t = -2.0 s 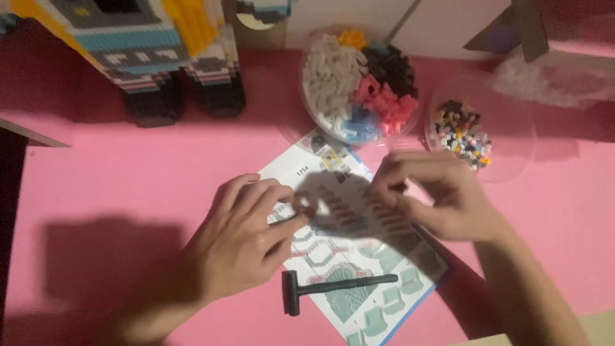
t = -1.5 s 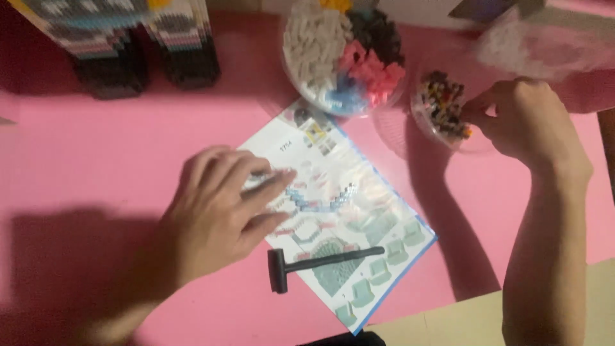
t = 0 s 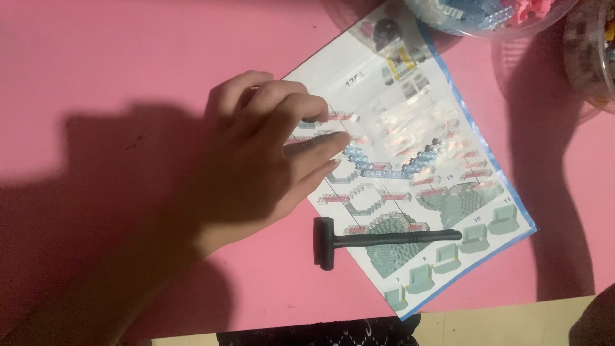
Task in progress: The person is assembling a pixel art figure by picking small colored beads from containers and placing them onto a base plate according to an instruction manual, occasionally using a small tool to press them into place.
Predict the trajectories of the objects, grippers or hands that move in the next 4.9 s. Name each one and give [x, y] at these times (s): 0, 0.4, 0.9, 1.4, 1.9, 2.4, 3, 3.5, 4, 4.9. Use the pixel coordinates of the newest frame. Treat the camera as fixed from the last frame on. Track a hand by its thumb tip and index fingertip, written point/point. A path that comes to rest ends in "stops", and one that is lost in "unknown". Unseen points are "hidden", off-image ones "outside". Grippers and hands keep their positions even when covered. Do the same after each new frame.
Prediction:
tiny white block: hidden hidden hidden [357, 130] [353, 138] [343, 144] stops
left hand: [334, 149]/[341, 141] [333, 156]/[338, 137] [332, 185]/[352, 169] [326, 172]/[356, 150] [328, 173]/[360, 153] [333, 168]/[362, 147] [327, 173]/[360, 152] [331, 177]/[361, 153] stops
right hand: [603, 43]/[609, 9] [572, 47]/[575, 26] [462, 167]/[440, 156] [370, 132]/[352, 115] [370, 136]/[347, 131] [369, 127]/[336, 135] [367, 135]/[332, 135] [370, 135]/[333, 133] [368, 138]/[334, 133] [362, 138]/[331, 133]

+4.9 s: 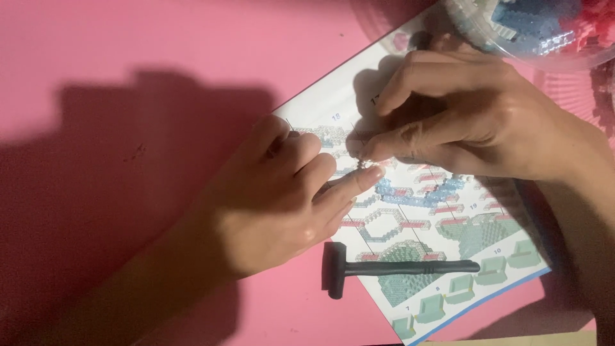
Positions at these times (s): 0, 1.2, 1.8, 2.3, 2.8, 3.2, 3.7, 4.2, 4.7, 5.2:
small black toy hammer: [389, 267] [389, 267] [389, 267] [394, 267] [509, 303] [438, 143] [439, 143] [378, 271] [385, 269] [383, 268]
curved light-blue block assembly: [406, 200] [406, 200] [406, 200] [406, 200] [406, 200] [406, 200] [406, 200] [395, 198] [386, 198] [374, 192]
left hand: [349, 189]/[383, 166] [341, 197]/[382, 171] [350, 200]/[373, 173] [346, 201]/[375, 171] [344, 205]/[376, 171] [347, 200]/[372, 174] [348, 200]/[372, 174] [344, 185]/[362, 179] [351, 182]/[345, 167] [330, 190]/[335, 167]
right hand: [390, 157]/[354, 148] [372, 163]/[348, 150] [359, 156]/[390, 148] [451, 290]/[444, 270] [552, 246]/[563, 275] [490, 111]/[522, 170] [499, 109]/[509, 165] [408, 293]/[411, 256] [408, 286]/[428, 246] [408, 318]/[401, 257]

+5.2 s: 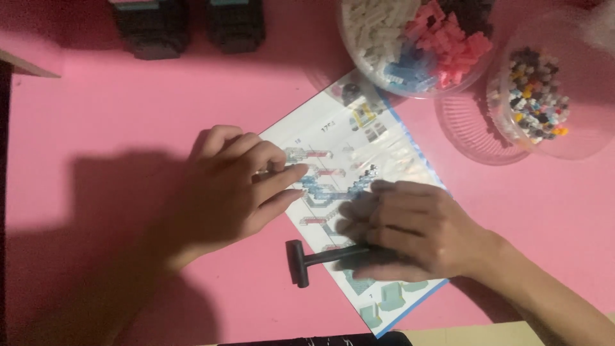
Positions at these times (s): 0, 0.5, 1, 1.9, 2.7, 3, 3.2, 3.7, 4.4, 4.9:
left hand: [298, 191]/[300, 174] [309, 199]/[324, 173] [311, 190]/[317, 163] [307, 190]/[307, 169] [309, 192]/[311, 173] [310, 192]/[314, 172] [308, 194]/[312, 173] [309, 192]/[312, 173] [295, 204]/[322, 200] [298, 214]/[320, 199]
right hand: [356, 278]/[350, 234] [382, 179]/[373, 163] [383, 196]/[380, 167] [380, 199]/[380, 173] [364, 208]/[376, 162] [360, 208]/[378, 161] [357, 205]/[377, 164] stops

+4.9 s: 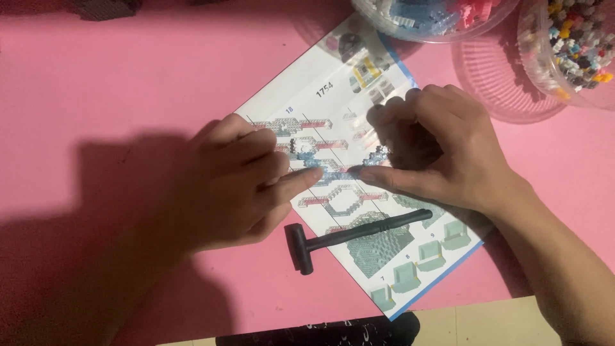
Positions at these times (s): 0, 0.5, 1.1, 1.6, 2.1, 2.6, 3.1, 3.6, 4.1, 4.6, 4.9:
left hand: [294, 192]/[318, 174] [294, 173]/[321, 173] [286, 187]/[312, 174] [285, 180]/[308, 166] [285, 179]/[301, 167] [281, 169]/[304, 161] [289, 157]/[287, 173] [312, 182]/[308, 167] [316, 190]/[305, 168] [312, 179]/[310, 166] [314, 178]/[310, 168]
right hand: [359, 177]/[379, 126] [359, 175]/[381, 125] [361, 177]/[382, 126] [361, 177]/[382, 126] [360, 178]/[381, 127] [360, 178]/[381, 127] [378, 158]/[382, 127] [366, 172]/[413, 148] [372, 166]/[419, 154] [376, 163]/[421, 157] [385, 140]/[416, 152]

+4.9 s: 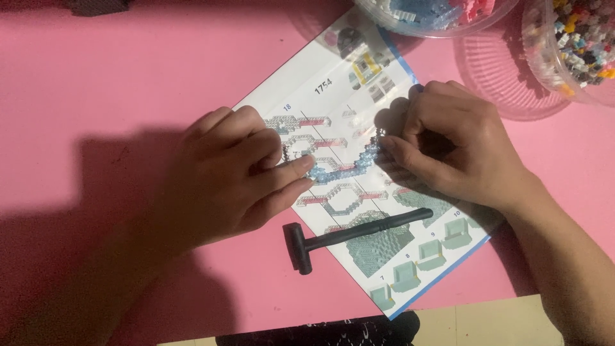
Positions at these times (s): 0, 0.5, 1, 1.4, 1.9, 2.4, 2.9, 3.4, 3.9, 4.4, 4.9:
curved light-blue block assembly: [339, 174] [339, 174] [334, 175] [335, 175] [335, 176] [338, 181] [340, 180] [351, 170] stops
small pink brick: hidden hidden hidden hidden hidden hidden hidden [424, 172] [405, 136] [396, 143] [393, 140]
left hand: [313, 177]/[309, 167] [298, 154]/[307, 163] [304, 169]/[307, 160] [300, 174]/[310, 161] [310, 176]/[304, 163] [311, 182]/[307, 173] [321, 176]/[325, 154] [357, 185]/[376, 140] [349, 173]/[368, 145] [350, 190]/[362, 155] [343, 182]/[363, 154]
right hand: [386, 138]/[417, 151] [425, 114]/[417, 106] [371, 153]/[392, 120] [368, 151]/[404, 128] [398, 152]/[387, 118] outside outside [434, 181]/[429, 173] [405, 152]/[404, 131] [402, 164]/[397, 131] [407, 155]/[396, 125]

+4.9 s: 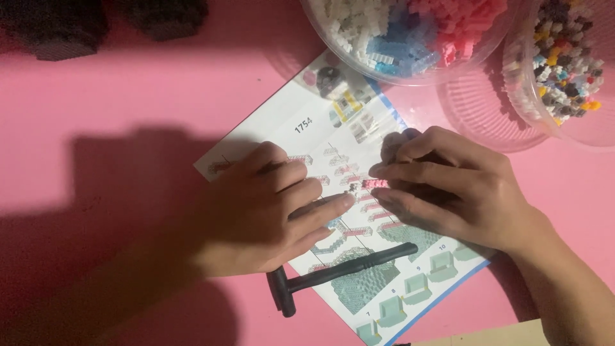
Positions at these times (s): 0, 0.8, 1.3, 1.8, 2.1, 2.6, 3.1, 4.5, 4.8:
small black toy hammer: [333, 272] [333, 272] [333, 272] [333, 272] [333, 272] [333, 272] [333, 272] [426, 223] [428, 199]
small pink brick: [377, 184] [373, 182] [360, 182] [359, 183] [360, 182] [364, 184] hidden [366, 194] [366, 194]
left hand: [328, 224]/[347, 197] [322, 228]/[348, 200] [321, 228]/[348, 199] [322, 227]/[348, 200] [322, 227]/[346, 199] [332, 237]/[360, 181] [333, 228]/[360, 182] [338, 223]/[307, 218] [334, 224]/[324, 207]
right hand: [391, 200]/[380, 169] [386, 192]/[378, 175] [372, 189]/[364, 177] [371, 193]/[365, 177] [371, 194]/[364, 177] [369, 199]/[369, 179] [367, 198]/[366, 177] [479, 251]/[476, 229] [477, 226]/[476, 208]

